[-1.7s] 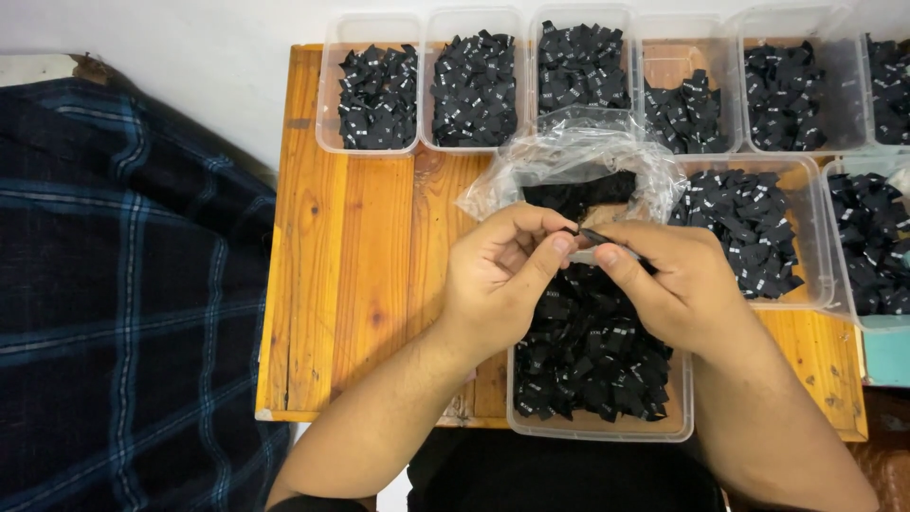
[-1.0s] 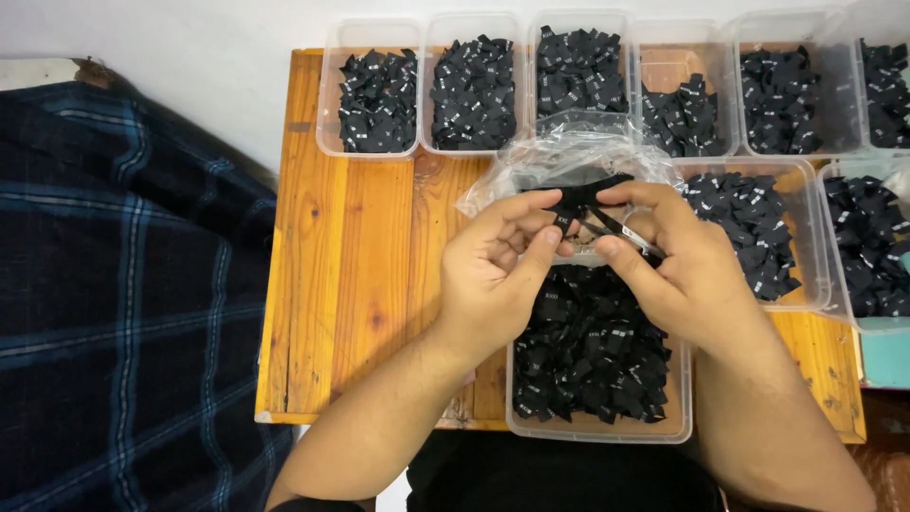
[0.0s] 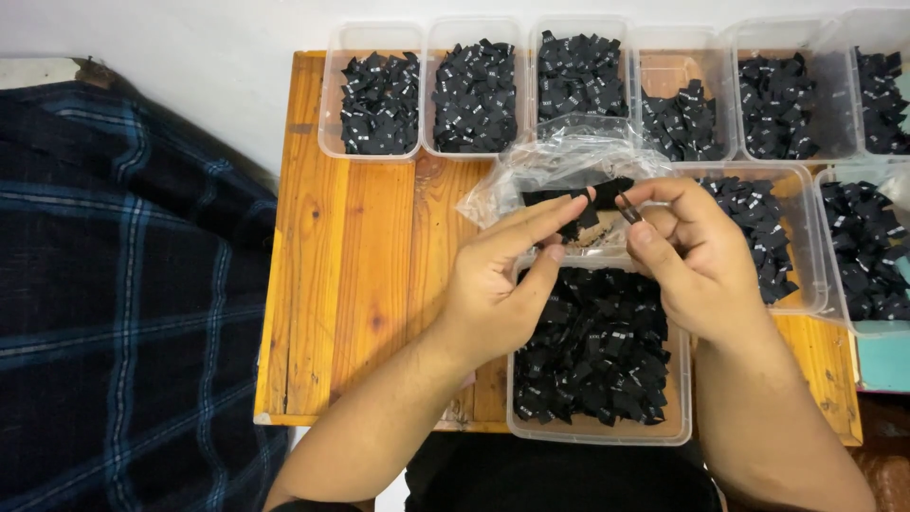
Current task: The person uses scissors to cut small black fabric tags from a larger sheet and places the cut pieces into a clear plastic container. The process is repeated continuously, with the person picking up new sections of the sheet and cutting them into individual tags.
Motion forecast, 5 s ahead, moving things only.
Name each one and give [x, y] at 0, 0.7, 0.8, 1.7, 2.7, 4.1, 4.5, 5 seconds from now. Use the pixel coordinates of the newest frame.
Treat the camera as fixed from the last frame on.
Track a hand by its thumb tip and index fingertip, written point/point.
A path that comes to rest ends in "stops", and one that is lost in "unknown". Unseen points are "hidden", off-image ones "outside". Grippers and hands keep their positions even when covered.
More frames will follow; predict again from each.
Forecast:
small black thread snips: [634, 219] [669, 232] [648, 244] [646, 244] [656, 235] [661, 234] [651, 244] [651, 243]
small black fabric tag: [586, 216] [619, 237] [597, 247] [590, 249] [542, 197] hidden hidden hidden
left hand: [560, 245]/[582, 201] [597, 272]/[614, 221] [590, 265]/[603, 216] [582, 254]/[583, 247] [530, 211]/[534, 191] [446, 160]/[456, 126] [547, 279]/[563, 286] [556, 288]/[553, 295]
right hand: [635, 228]/[626, 204] [621, 244]/[628, 241] [606, 258]/[611, 252] [603, 258]/[605, 258] [617, 240]/[608, 237] [622, 239]/[626, 238] [618, 251]/[611, 242] [615, 247]/[610, 235]

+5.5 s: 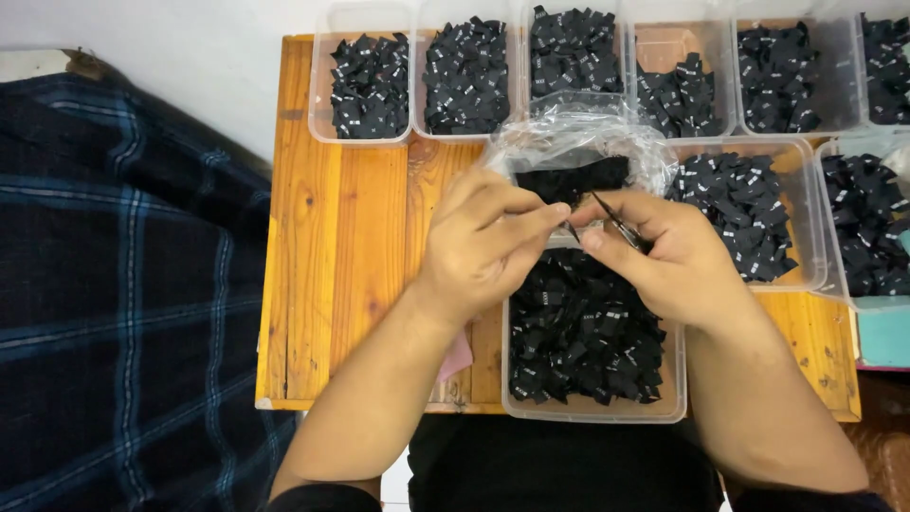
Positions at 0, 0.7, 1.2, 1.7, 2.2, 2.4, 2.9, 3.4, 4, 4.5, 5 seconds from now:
small black thread snips: [624, 228] [617, 232] [627, 230] [631, 226] [636, 221] [634, 224] [639, 221] [638, 222] [645, 219] [639, 227] [638, 223]
left hand: [552, 213]/[564, 213] [569, 232]/[569, 189] [566, 231]/[567, 189] [577, 242]/[575, 193] [572, 238]/[568, 188] [574, 243]/[572, 194] [576, 243]/[574, 195] [576, 244]/[575, 196] [568, 241]/[564, 182] [578, 247]/[574, 196] [560, 230]/[562, 215]
right hand: [586, 237]/[575, 216] [570, 239]/[570, 232] [581, 242]/[577, 229] [582, 235]/[580, 223] [583, 229]/[582, 219] [582, 230]/[580, 219] [579, 233]/[579, 219] [583, 236]/[582, 223] [584, 238]/[584, 225] [590, 241]/[590, 228] [589, 229]/[588, 219]

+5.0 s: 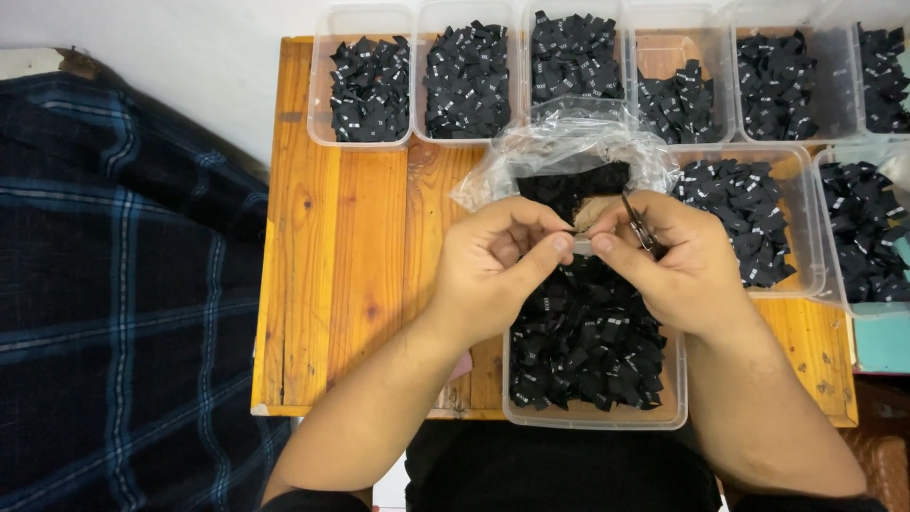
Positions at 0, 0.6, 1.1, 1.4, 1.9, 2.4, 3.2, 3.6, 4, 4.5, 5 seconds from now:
small black thread snips: [643, 230] [606, 233] [601, 244] [601, 246] [600, 246] [600, 244] [601, 243] [603, 241] [606, 237] [617, 231] [618, 214]
small black fabric tag: [573, 232] [555, 222] [556, 223] [557, 225] [557, 225] [558, 226] [555, 223] [555, 221] [561, 223] stops
left hand: [566, 237]/[568, 222] [539, 212]/[550, 212] [540, 218]/[552, 222] [540, 219]/[552, 221] [544, 220]/[553, 221] [550, 221]/[560, 221] [553, 225]/[559, 216] [555, 221]/[557, 214] [553, 218]/[561, 210] [566, 227]/[572, 201] [568, 239]/[560, 197]
right hand: [594, 236]/[592, 226] [596, 232]/[574, 225] [583, 244]/[574, 243] [582, 247]/[575, 243] [580, 246]/[573, 244] [585, 245]/[576, 244] [584, 239]/[574, 241] [584, 234]/[573, 241] [586, 229]/[574, 236] [618, 237]/[579, 226] [627, 221]/[589, 200]

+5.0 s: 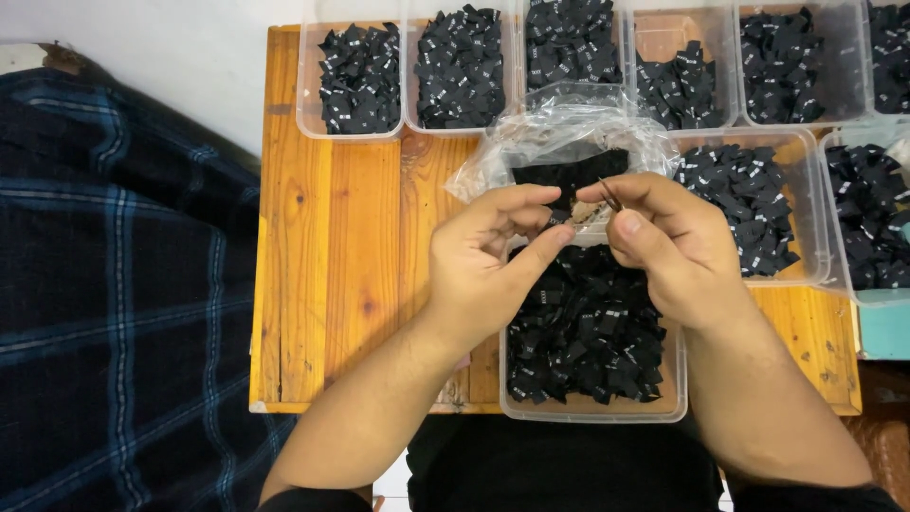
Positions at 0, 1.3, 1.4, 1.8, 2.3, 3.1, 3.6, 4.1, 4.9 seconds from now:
small black thread snips: [614, 203] [609, 232] stops
left hand: [562, 230]/[554, 187] [546, 212]/[549, 204] [547, 213]/[551, 205] [550, 216]/[552, 207] [552, 220]/[554, 213] stops
right hand: [623, 211]/[584, 189] [590, 235]/[595, 216] [589, 236]/[594, 216] [584, 237]/[593, 217] [582, 239]/[591, 219] stops

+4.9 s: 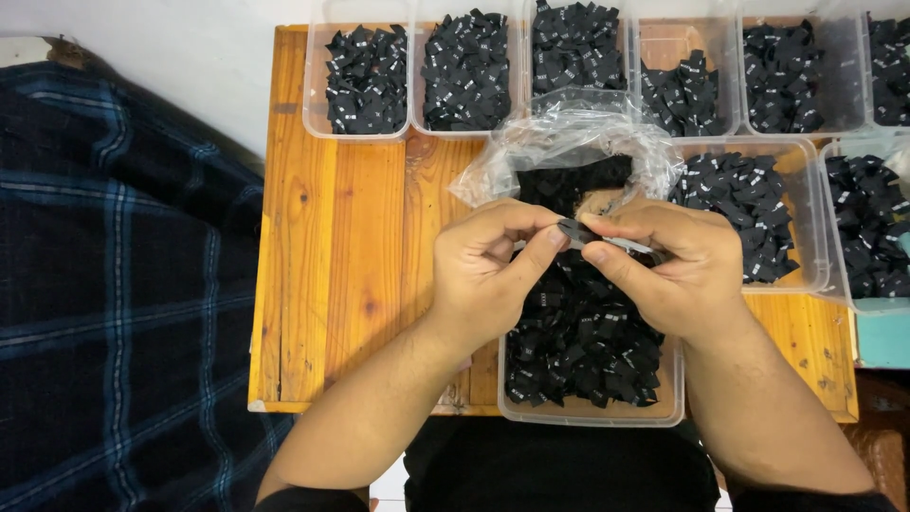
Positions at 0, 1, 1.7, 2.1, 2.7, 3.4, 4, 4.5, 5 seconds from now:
small black thread snips: [611, 239] [612, 243] [611, 243] [618, 236] [619, 221] [628, 215] [628, 223] [616, 231] [613, 234]
small black fabric tag: [567, 226] [567, 230] [567, 231] [567, 223] [555, 206] [539, 200] [544, 202] [555, 215] [565, 221]
left hand: [561, 224]/[566, 220] [568, 229]/[571, 228] [560, 229]/[565, 233] [559, 223]/[567, 221] [549, 215]/[556, 194] [532, 208]/[535, 172] [542, 209]/[540, 178] [551, 220]/[552, 199] [565, 228]/[565, 210]
right hand: [586, 246]/[594, 228] [584, 249]/[592, 227] [585, 245]/[590, 226] [598, 238]/[597, 221] [600, 224]/[602, 194] [612, 207]/[594, 175] [602, 225]/[597, 189] [597, 227]/[592, 200] [595, 232]/[594, 208]

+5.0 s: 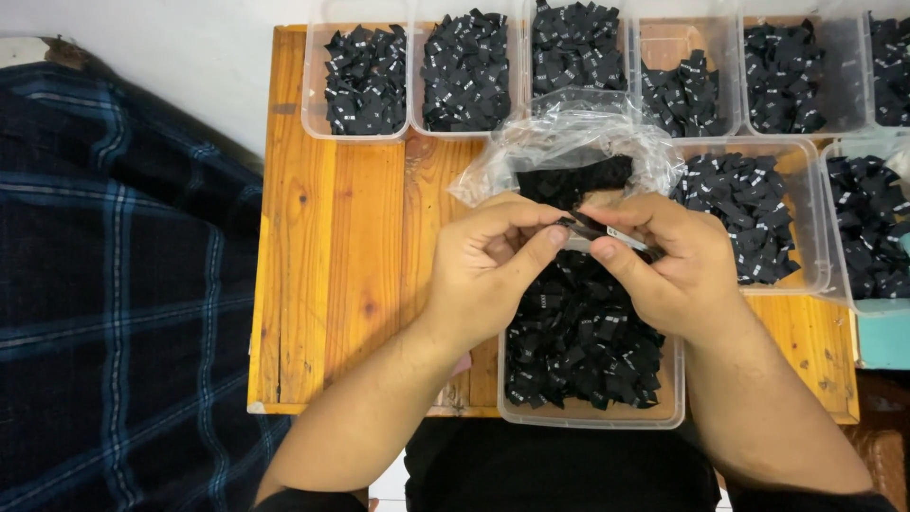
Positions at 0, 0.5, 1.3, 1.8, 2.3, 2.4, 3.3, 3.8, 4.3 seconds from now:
small black thread snips: [613, 235] [612, 236] [638, 238] [634, 248] [638, 241] [641, 237] [649, 222] [644, 225] [634, 198]
small black fabric tag: [564, 222] [567, 226] [574, 232] [577, 250] [571, 240] [575, 244] [588, 243] [581, 231] [577, 194]
left hand: [565, 228]/[564, 211] [566, 230]/[568, 215] [573, 247]/[578, 216] [576, 256]/[577, 200] [571, 249]/[563, 187] [575, 254]/[565, 184] [585, 260]/[579, 199] [576, 236]/[578, 222] [569, 200]/[575, 176]
right hand: [595, 233]/[594, 208] [593, 235]/[594, 214] [603, 249]/[602, 206] [588, 251]/[582, 237] [590, 244]/[588, 239] [597, 243]/[591, 238] [602, 229]/[604, 234] [590, 231]/[593, 214] [650, 207]/[603, 197]

